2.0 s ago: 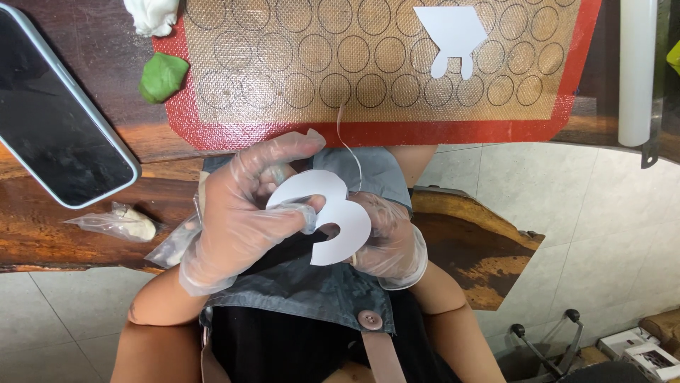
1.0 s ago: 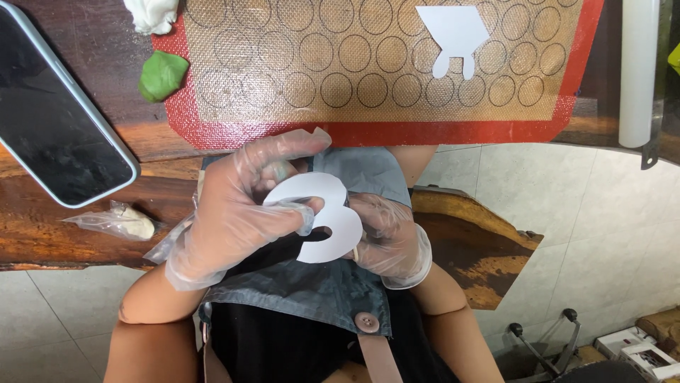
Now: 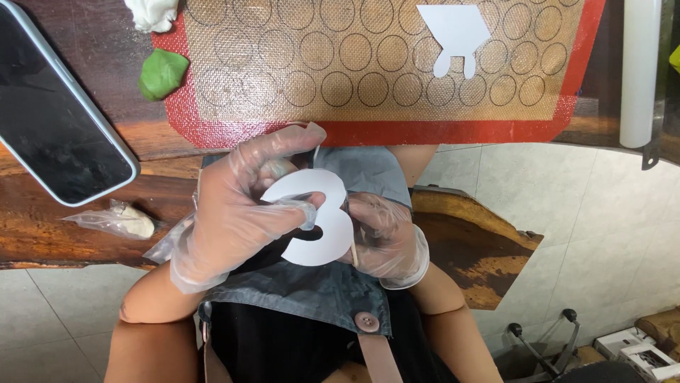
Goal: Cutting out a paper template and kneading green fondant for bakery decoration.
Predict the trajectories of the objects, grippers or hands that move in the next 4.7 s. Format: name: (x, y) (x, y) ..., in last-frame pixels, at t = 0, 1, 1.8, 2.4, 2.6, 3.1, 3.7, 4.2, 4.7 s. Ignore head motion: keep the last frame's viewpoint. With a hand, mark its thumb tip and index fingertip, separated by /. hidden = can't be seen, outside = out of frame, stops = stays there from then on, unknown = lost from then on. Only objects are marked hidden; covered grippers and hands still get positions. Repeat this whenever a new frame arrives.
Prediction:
white paper number 3 template: (324, 215) (322, 218) (320, 221) (322, 219) (321, 214) (317, 217) (314, 219) (310, 222) (303, 228)
left hand: (312, 208)/(310, 139) (312, 213)/(320, 140) (309, 215)/(321, 139) (312, 214)/(323, 138) (302, 218)/(318, 135) (305, 211)/(313, 136) (305, 210)/(313, 137) (300, 216)/(316, 139) (298, 222)/(321, 142)
right hand: (325, 249)/(344, 206) (326, 250)/(341, 210) (327, 255)/(340, 212) (329, 255)/(337, 214) (332, 255)/(338, 216) (329, 255)/(344, 210) (330, 254)/(337, 213) (329, 256)/(339, 212) (331, 262)/(340, 214)

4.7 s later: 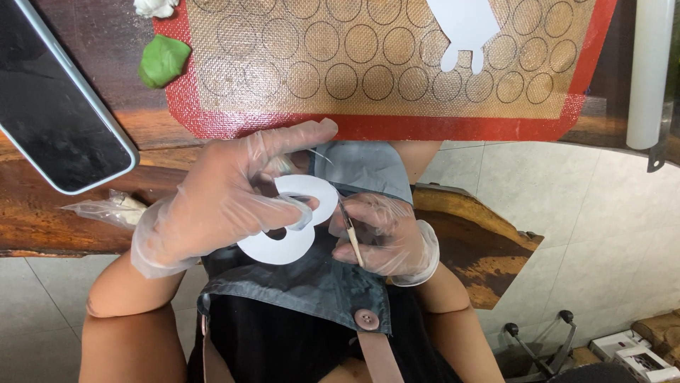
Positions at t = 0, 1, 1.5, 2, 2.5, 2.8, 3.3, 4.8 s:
white paper number 3 template: (306, 221) (300, 226) (297, 229) (296, 230) (294, 233) (293, 235) (294, 233) (288, 232)
left hand: (301, 216)/(326, 135) (290, 221)/(332, 140) (289, 225)/(336, 146) (290, 226)/(339, 151) (291, 227)/(339, 156) (292, 231)/(342, 161) (295, 231)/(335, 146) (288, 213)/(323, 135)

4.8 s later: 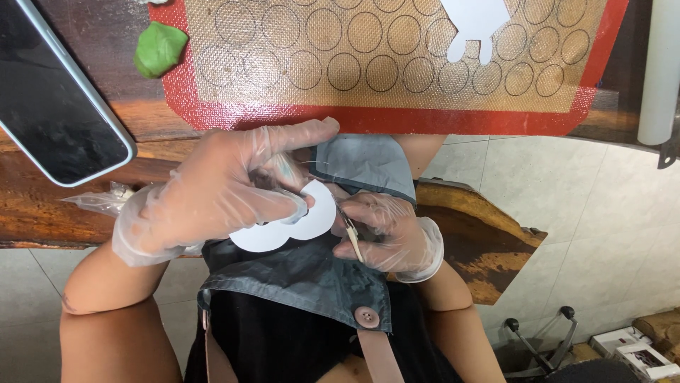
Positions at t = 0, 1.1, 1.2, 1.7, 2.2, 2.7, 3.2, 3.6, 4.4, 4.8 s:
white paper number 3 template: (289, 229) (286, 234) (286, 234) (284, 239) (284, 243) (283, 243) (289, 234) (365, 173) (563, 112) (636, 105)
small cream-handled scissors: (350, 227) (348, 230) (348, 228) (347, 229) (347, 231) (346, 231) (359, 219) (448, 189) outside outside
left hand: (289, 209)/(326, 130) (293, 220)/(335, 149) (294, 220)/(337, 146) (292, 223)/(339, 152) (293, 231)/(344, 157) (289, 226)/(344, 159) (303, 217)/(346, 145) (337, 151)/(331, 89) (450, 86)/(486, 19) (471, 143)/(507, 71)
right hand: (334, 256)/(341, 209) (333, 258)/(338, 209) (333, 255)/(338, 208) (334, 255)/(339, 211) (333, 261)/(338, 212) (334, 256)/(337, 214) (341, 244)/(355, 200) (364, 187)/(383, 132) (536, 109)/(571, 69) (598, 105)/(642, 72)

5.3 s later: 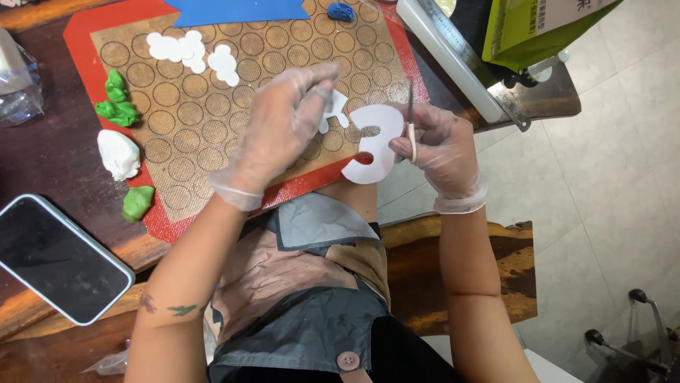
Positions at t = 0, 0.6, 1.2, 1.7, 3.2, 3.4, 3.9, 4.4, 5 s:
white paper number 3 template: (377, 143) (352, 127) (271, 147) (268, 160) stops
small cream-handled scissors: (410, 123) (404, 116) (405, 85) (361, 83) (380, 86) stops
light green fondant lump: (137, 202) (137, 202) (137, 202) (137, 202) (296, 224) (302, 231) (301, 233) (286, 245) (289, 236)
left hand: (332, 93)/(340, 73) (331, 117)/(334, 99) (248, 135)/(250, 110) (204, 138)/(195, 97) (284, 228)/(274, 187) (298, 232)/(282, 198) (312, 257)/(284, 204) (291, 246)/(293, 230) (283, 238)/(285, 221)
right hand: (391, 146)/(397, 108) (376, 142)/(383, 100) (404, 95)/(406, 87) (353, 102)/(358, 73) (338, 258)/(341, 174) (285, 257)/(287, 200) (298, 222)/(294, 210) (273, 252)/(278, 225) (277, 252)/(281, 236)

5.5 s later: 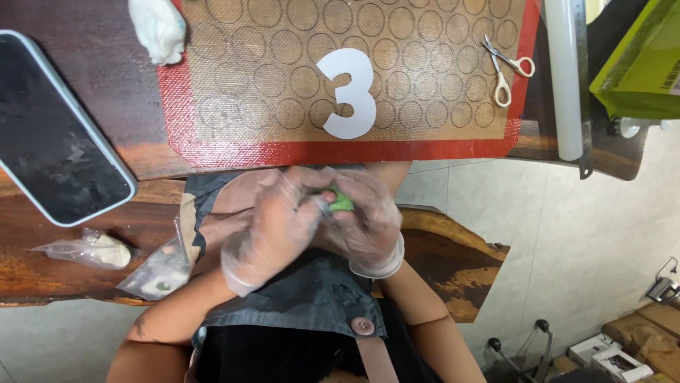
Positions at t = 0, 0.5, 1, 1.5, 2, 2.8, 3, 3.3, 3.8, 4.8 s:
light green fondant lump: (340, 201) (318, 189) (331, 190) (298, 174) (323, 181) (311, 192) (316, 191) (326, 186) (314, 182) (319, 179)
left hand: (327, 191)/(330, 176) (315, 184)/(325, 168) (326, 205)/(336, 171) (308, 183)/(308, 160) (323, 192)/(322, 184) (321, 186)/(321, 181) (323, 183)/(321, 181) (319, 201)/(327, 176) (314, 181)/(315, 179) (327, 184)/(331, 166)
right hand: (328, 209)/(337, 175) (338, 207)/(331, 189) (321, 197)/(325, 162) (311, 205)/(301, 164) (316, 193)/(322, 159) (307, 201)/(311, 165) (310, 195)/(311, 165) (315, 187)/(324, 165) (306, 197)/(310, 156) (306, 204)/(325, 153)

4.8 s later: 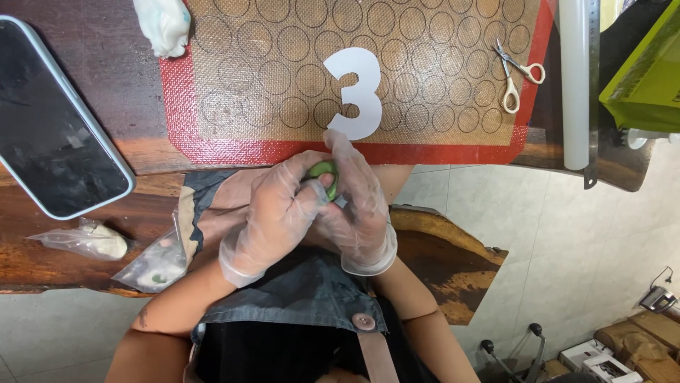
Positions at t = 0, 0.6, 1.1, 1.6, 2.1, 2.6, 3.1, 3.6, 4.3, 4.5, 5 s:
light green fondant lump: (324, 176) (344, 191) (334, 175) (356, 171) (388, 172) (326, 189) (361, 196) (339, 204) (358, 214) (368, 214) (354, 195)
left hand: (332, 181)/(337, 163) (340, 206)/(346, 182) (332, 178)/(336, 170) (348, 194)/(353, 171) (370, 195)/(371, 165) (339, 201)/(339, 166) (340, 212)/(357, 181) (349, 217)/(343, 182) (360, 234)/(362, 197) (365, 216)/(365, 189) (354, 202)/(352, 176)
right hand: (312, 201)/(333, 150) (330, 192)/(344, 170) (334, 188)/(334, 152) (378, 169)/(364, 147) (390, 173)/(400, 149) (319, 207)/(333, 185) (369, 197)/(379, 173) (330, 227)/(360, 174) (359, 217)/(361, 172) (360, 215)/(372, 179) (345, 214)/(347, 158)

